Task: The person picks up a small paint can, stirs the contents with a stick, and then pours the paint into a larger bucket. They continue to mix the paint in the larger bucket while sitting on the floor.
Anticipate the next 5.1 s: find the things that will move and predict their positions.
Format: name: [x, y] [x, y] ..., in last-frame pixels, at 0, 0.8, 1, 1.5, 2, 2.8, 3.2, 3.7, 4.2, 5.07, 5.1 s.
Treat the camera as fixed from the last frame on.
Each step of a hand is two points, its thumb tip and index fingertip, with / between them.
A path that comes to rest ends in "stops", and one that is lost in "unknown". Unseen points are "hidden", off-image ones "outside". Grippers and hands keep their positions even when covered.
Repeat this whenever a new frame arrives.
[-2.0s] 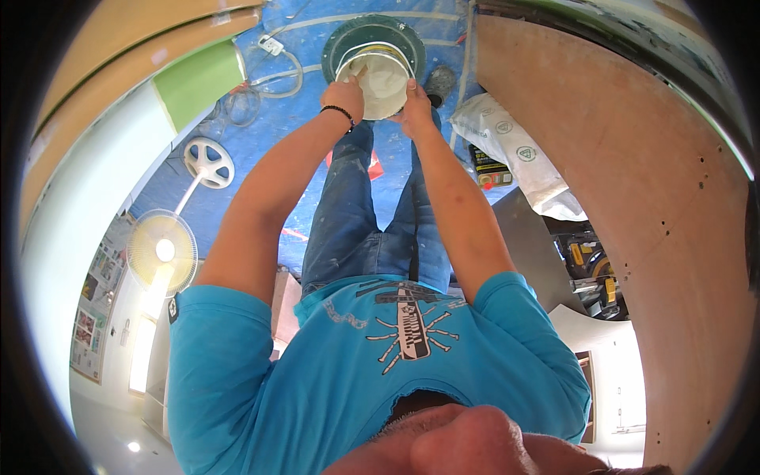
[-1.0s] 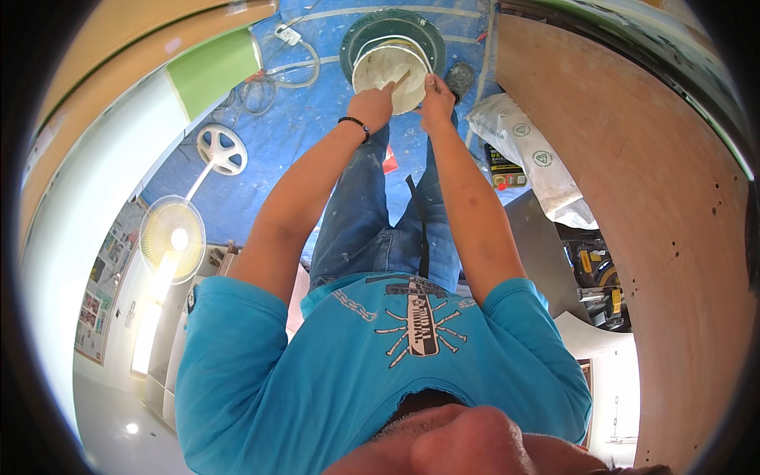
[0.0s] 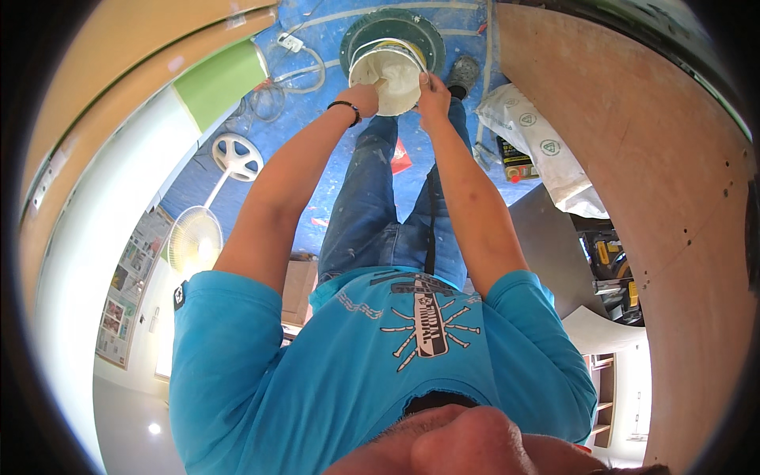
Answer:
wooden stirring stick: [378, 84] [378, 85] [391, 72] [378, 74] [373, 75] [381, 73] [377, 89] [377, 91] [378, 90] [347, 81] [347, 82]
left hand: [368, 102]/[366, 107] [362, 119]/[367, 89] [385, 92]/[390, 73] [372, 98]/[369, 89] [368, 92]/[365, 92] [381, 97]/[377, 78] [372, 114]/[376, 94] [370, 109]/[372, 94] [370, 109]/[369, 98] [370, 83]/[369, 68] [368, 83]/[368, 66]

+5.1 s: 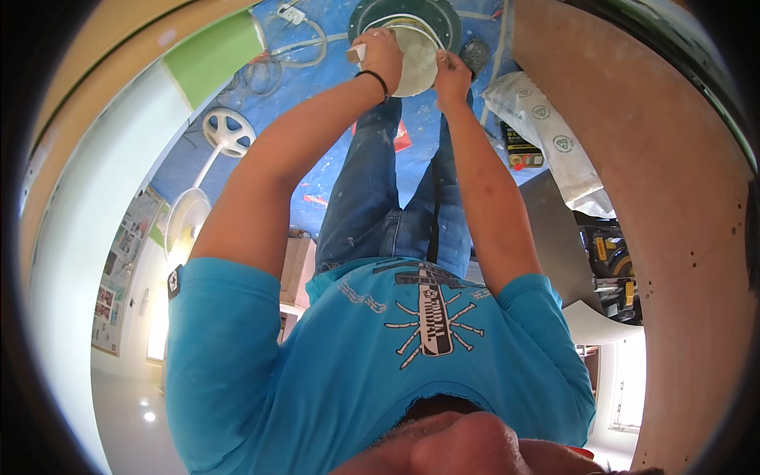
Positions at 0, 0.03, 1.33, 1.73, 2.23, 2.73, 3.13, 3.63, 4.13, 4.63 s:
small paint can with white handle: [400, 58] [400, 58] [398, 62] [401, 59] [392, 62] [444, 49] [510, 36] [523, 56] [523, 36] [481, 7]
wooden stirring stick: [357, 53] [357, 54] [395, 82] [386, 68] [379, 97] [397, 80] [464, 65] [486, 74] [475, 47] [442, 14]
large dark green lidded bucket: [404, 28] [404, 28] [404, 28] [404, 28] [404, 28] [404, 28] [404, 28] [409, 23] [394, 47] [373, 69]
left hand: [383, 57]/[382, 41] [381, 57]/[381, 39] [406, 70]/[404, 79] [398, 97]/[382, 77] [323, 91]/[326, 91] [329, 1]/[325, 1] outside [373, 16]/[361, 25] [388, 81]/[385, 101] [374, 105]/[367, 111]
right hand: [437, 51]/[437, 52] [437, 52]/[437, 52] [431, 47]/[435, 47] [435, 47]/[437, 40] [398, 71]/[411, 62] [433, 91]/[455, 92] [523, 92]/[523, 100] [549, 108]/[537, 117] [531, 79]/[529, 92] [486, 27]/[488, 44]

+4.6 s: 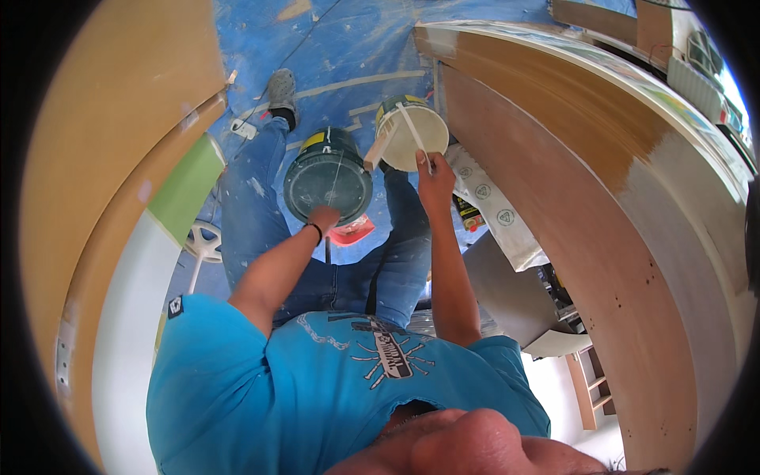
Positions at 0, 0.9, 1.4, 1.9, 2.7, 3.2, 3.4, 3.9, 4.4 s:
small paint can with white handle: [411, 134] [382, 90] stops
wooden stirring stick: [379, 146] [364, 89] [369, 77] [374, 79] [382, 82] [377, 85] [380, 86] [374, 84] [379, 65]
large dark green lidded bucket: [328, 182] [332, 150] stops
left hand: [336, 218]/[331, 223] [356, 97]/[349, 86] [357, 87]/[356, 83] [357, 88]/[356, 82] [370, 91]/[367, 87] [363, 90]/[364, 83] [368, 90]/[367, 85] [357, 87]/[356, 82] [364, 74]/[365, 66]
right hand: [419, 152]/[423, 163] [392, 87]/[395, 91] [437, 117]/[448, 109] [469, 200]/[477, 194] [475, 103]/[484, 97] [478, 109]/[486, 102] [479, 104]/[485, 97] [479, 97]/[482, 94] [477, 96]/[481, 91]

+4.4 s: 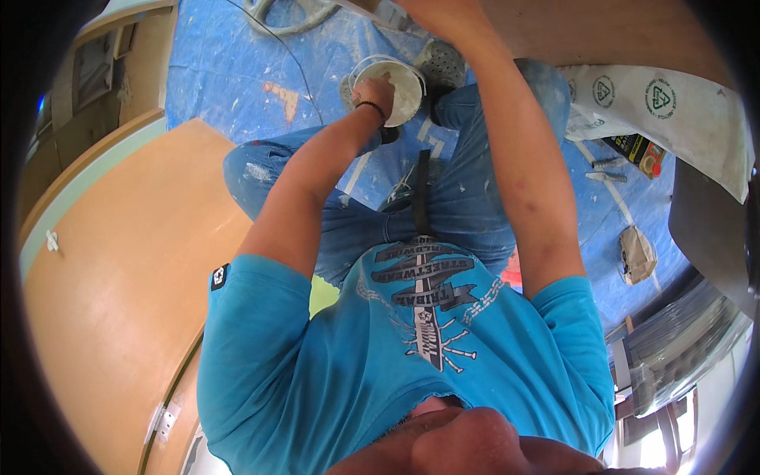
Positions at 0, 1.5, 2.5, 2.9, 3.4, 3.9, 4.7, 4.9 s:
wooden stirring stick: [385, 77] [382, 109] [381, 97] [381, 93] [380, 108] [385, 113] [386, 105] [388, 99]
left hand: [380, 96]/[377, 89] [370, 118]/[368, 120] [373, 98]/[373, 92] [373, 96]/[372, 98] [370, 111]/[367, 111] [386, 117]/[381, 129] [374, 133]/[376, 115] [383, 128]/[382, 106]

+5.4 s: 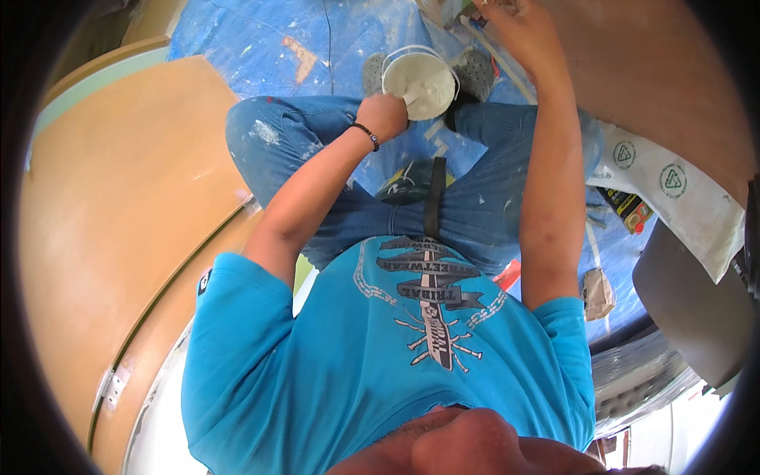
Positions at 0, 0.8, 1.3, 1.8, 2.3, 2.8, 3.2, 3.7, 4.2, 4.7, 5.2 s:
wooden stirring stick: [408, 99] [418, 90] [412, 92] [424, 85] [430, 79] [423, 82] [423, 95] [433, 90] [428, 80] [438, 75] [436, 80]
left hand: [398, 112]/[396, 114] [406, 103]/[403, 102] [398, 108]/[396, 104] [423, 101]/[422, 100] [429, 101]/[428, 103] [422, 105]/[418, 108] [416, 113]/[414, 115] [431, 107]/[430, 108] [416, 91]/[415, 91] [430, 85]/[425, 83] [428, 75]/[427, 75]

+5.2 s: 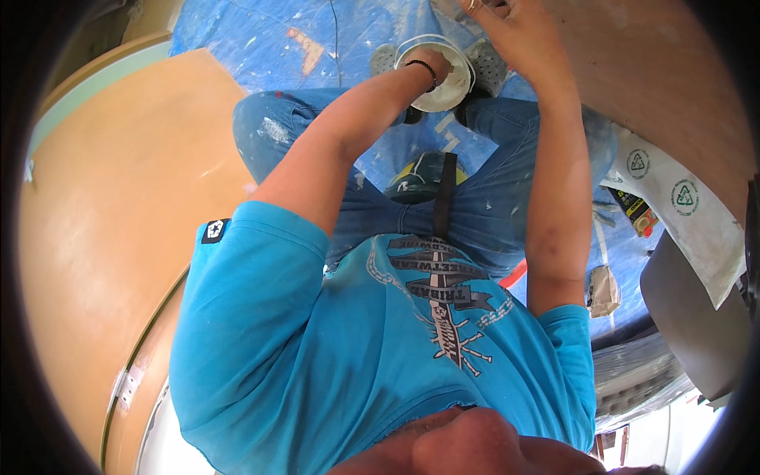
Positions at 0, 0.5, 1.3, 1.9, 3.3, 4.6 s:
wooden stirring stick: [447, 73] [445, 79] [435, 65] [448, 72] [441, 71] [430, 65]
left hand: [439, 67]/[438, 67] [431, 85]/[449, 81] [427, 77]/[424, 78] [441, 85]/[439, 86] [434, 86]/[432, 84] [420, 76]/[416, 75]

